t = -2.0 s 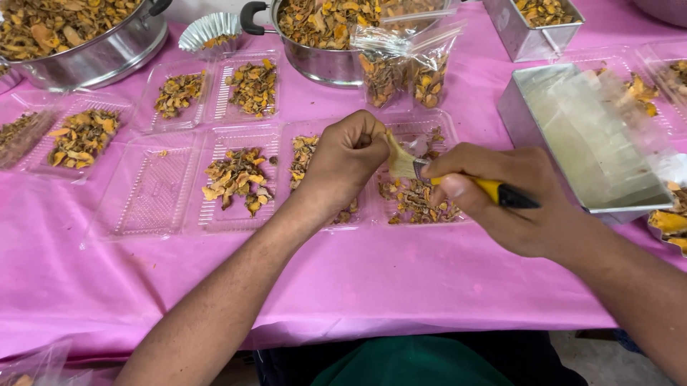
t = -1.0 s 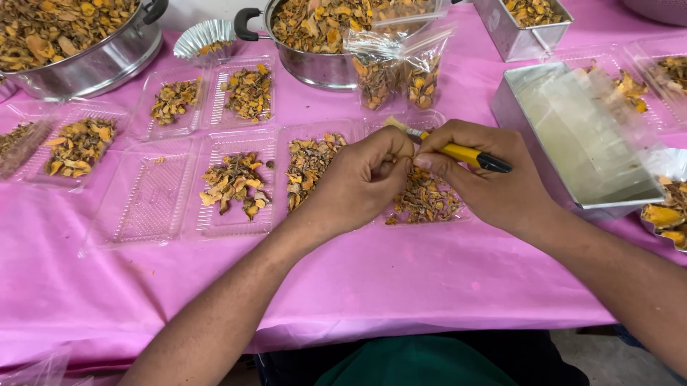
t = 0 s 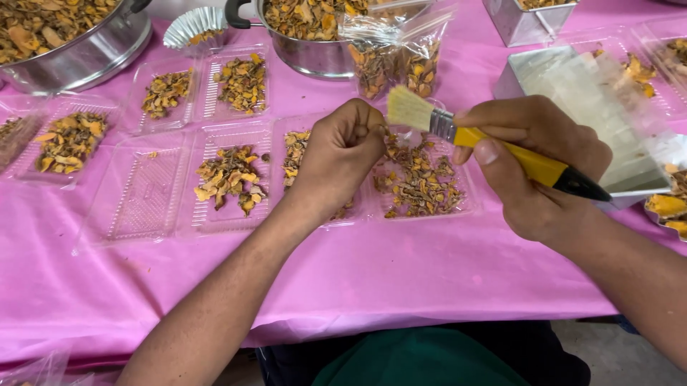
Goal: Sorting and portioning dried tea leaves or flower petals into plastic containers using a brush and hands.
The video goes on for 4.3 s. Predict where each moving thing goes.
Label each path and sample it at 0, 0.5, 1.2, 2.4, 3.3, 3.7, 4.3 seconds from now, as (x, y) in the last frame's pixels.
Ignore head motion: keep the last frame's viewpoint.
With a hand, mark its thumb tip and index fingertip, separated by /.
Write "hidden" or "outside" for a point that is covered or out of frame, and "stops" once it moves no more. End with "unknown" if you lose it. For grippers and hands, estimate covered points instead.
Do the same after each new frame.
yellow-handled paintbrush: (488, 144) (467, 120) (446, 149) (443, 150) (444, 148) (442, 161) (454, 150)
left hand: (381, 137)/(379, 140) (273, 148)/(272, 118) (275, 134)/(279, 100) (405, 167)/(413, 177) (399, 162)/(399, 172) (395, 163)/(389, 173) (415, 178)/(408, 181)
right hand: (481, 134)/(466, 115) (461, 130)/(435, 134) (442, 177)/(434, 183) (426, 170)/(422, 169) (427, 163)/(422, 168) (430, 203)/(424, 196) (424, 169)/(422, 172)

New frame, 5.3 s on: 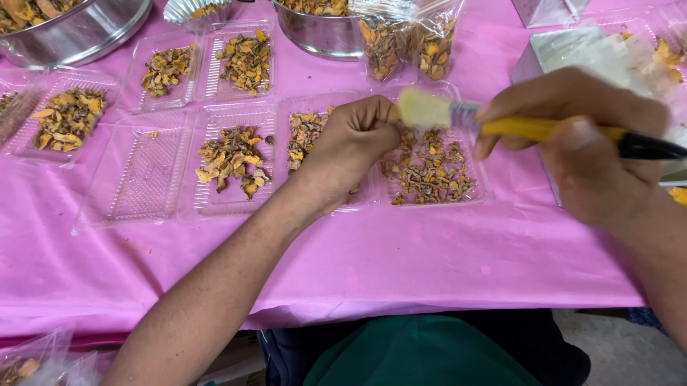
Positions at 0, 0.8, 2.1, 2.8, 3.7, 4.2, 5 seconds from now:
yellow-handled paintbrush: (526, 128) (502, 133) (529, 102) (549, 108) (492, 128) (463, 140) (458, 144)
small dried orange-brown piece: (404, 125) (404, 122) (423, 138) (405, 119) (377, 105) hidden hidden
left hand: (394, 139)/(393, 139) (392, 134)/(396, 136) (414, 159)/(401, 159) (391, 137)/(379, 139) (363, 126)/(369, 133) (243, 137)/(226, 139) (284, 111)/(294, 50)
right hand: (558, 121)/(483, 113) (498, 117)/(465, 125) (506, 83)/(492, 87) (538, 80)/(511, 76) (476, 132)/(451, 131) (457, 175)/(447, 171) (447, 177)/(441, 174)

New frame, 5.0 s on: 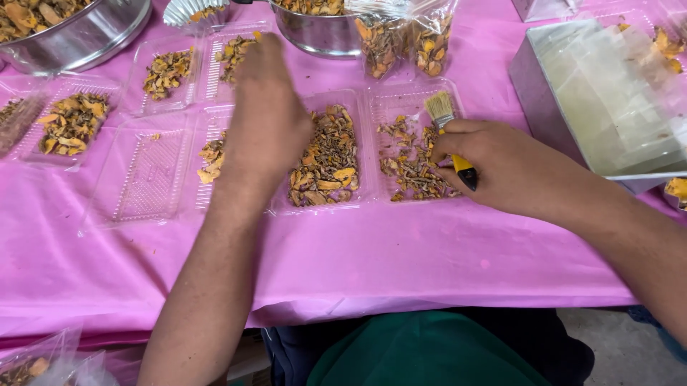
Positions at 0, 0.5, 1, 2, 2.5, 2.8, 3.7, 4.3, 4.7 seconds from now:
yellow-handled paintbrush: (452, 140) (448, 139) (460, 122) (502, 129) (527, 120) (509, 111) (468, 128) (519, 115) (487, 150)
small dried orange-brown piece: hidden (425, 157) (429, 136) (403, 110) (403, 111) (406, 112) (431, 141) (399, 109) (393, 107)
left hand: (279, 111)/(287, 52) (398, 153)/(407, 156) (414, 147)/(416, 153) (399, 126)/(386, 129) (398, 127)/(383, 131) (398, 127)/(385, 133) (422, 145)/(417, 155) (391, 126)/(379, 130) (393, 124)/(396, 125)
right hand: (441, 174)/(436, 170) (432, 167)/(426, 161) (441, 147)/(438, 142) (492, 128)/(476, 118) (508, 109)/(505, 77) (491, 112)/(476, 103) (433, 138)/(432, 144) (513, 107)/(508, 78) (464, 147)/(443, 135)

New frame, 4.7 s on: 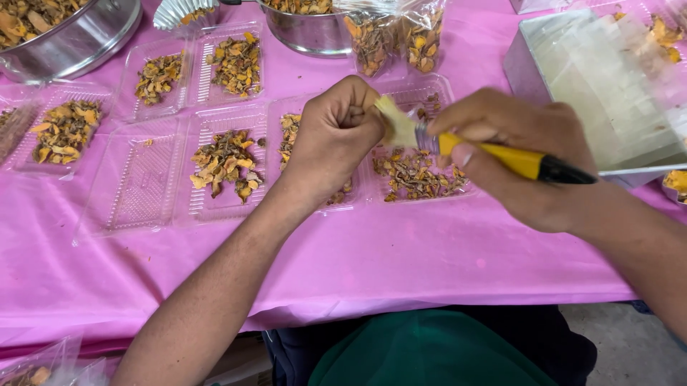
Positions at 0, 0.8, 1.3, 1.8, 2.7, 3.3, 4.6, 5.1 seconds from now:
yellow-handled paintbrush: (478, 148) (487, 117) (478, 122) (460, 113) (468, 111) (461, 114) (496, 116) (482, 137)
small dried orange-brown piece: hidden hidden hidden hidden (423, 142) (418, 145) (386, 108) (388, 108)
left hand: (383, 123)/(385, 124) (206, 145)/(208, 142) (328, 108)/(319, 115) (355, 138)/(358, 142) (404, 153)/(408, 158) (412, 153)/(407, 158) (381, 120)/(369, 127) (381, 121)/(381, 126)
right hand: (453, 145)/(433, 134) (472, 151)/(452, 153) (489, 169)/(459, 174) (470, 169)/(416, 135) (437, 143)/(432, 145) (430, 143)/(430, 148) (519, 103)/(482, 90) (479, 119)/(455, 133)

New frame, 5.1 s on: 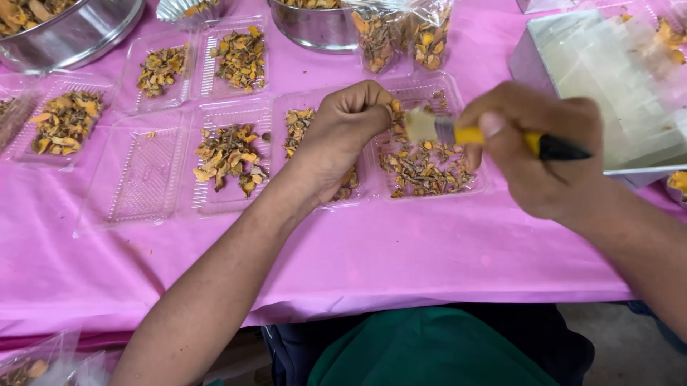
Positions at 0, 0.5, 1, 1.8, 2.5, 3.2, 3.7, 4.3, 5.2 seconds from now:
yellow-handled paintbrush: (492, 136) (456, 116) (466, 122) (502, 101) (512, 136) (474, 112) (458, 126) (452, 144) (450, 139)
small dried orange-brown piece: (396, 106) (423, 135) (425, 133) (406, 116) (391, 108) hidden hidden hidden hidden
left hand: (388, 119)/(389, 124) (417, 139)/(414, 148) (420, 138)/(415, 144) (399, 139)/(389, 134) (393, 125)/(381, 124) (226, 135)/(203, 116) (294, 134)/(320, 80) (398, 165)/(387, 172) (397, 169)/(394, 181)
right hand: (490, 118)/(464, 132) (433, 131)/(427, 131) (430, 130)/(433, 135) (496, 103)/(483, 102) (505, 128)/(484, 108) (482, 143)/(439, 132) (430, 167)/(413, 156) (459, 182)/(413, 165) (433, 184)/(417, 178)

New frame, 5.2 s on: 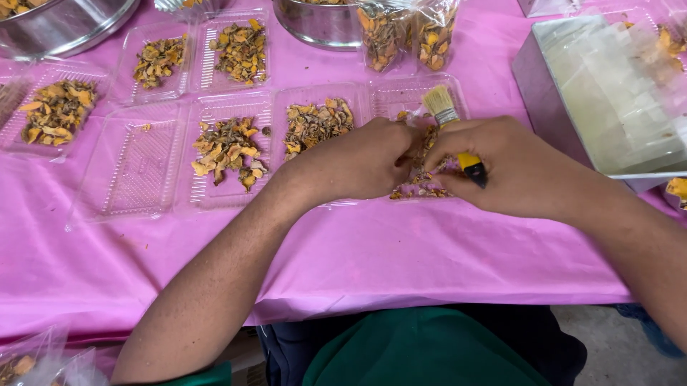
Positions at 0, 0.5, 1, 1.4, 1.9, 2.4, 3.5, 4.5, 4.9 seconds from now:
yellow-handled paintbrush: (455, 137) (460, 129) (476, 115) (476, 114) (495, 120) (503, 114) (472, 103) (497, 107) (459, 123)
small dried orange-brown piece: hidden hidden (433, 138) (431, 138) (401, 89) (399, 88) (432, 120) hidden hidden
left hand: (401, 166)/(398, 178) (413, 151)/(413, 161) (419, 139)/(416, 148) (415, 146)/(413, 148) (404, 106)/(397, 108) (392, 104)/(385, 105) (423, 120)/(412, 133) (391, 96)/(376, 105) (231, 115)/(232, 126)
right hand: (437, 182)/(420, 176) (438, 165)/(431, 163) (445, 142)/(440, 141) (442, 140)/(441, 139) (515, 121)/(479, 100) (508, 95)/(477, 99) (444, 124)/(441, 117) (485, 103)/(472, 100) (447, 139)/(437, 142)

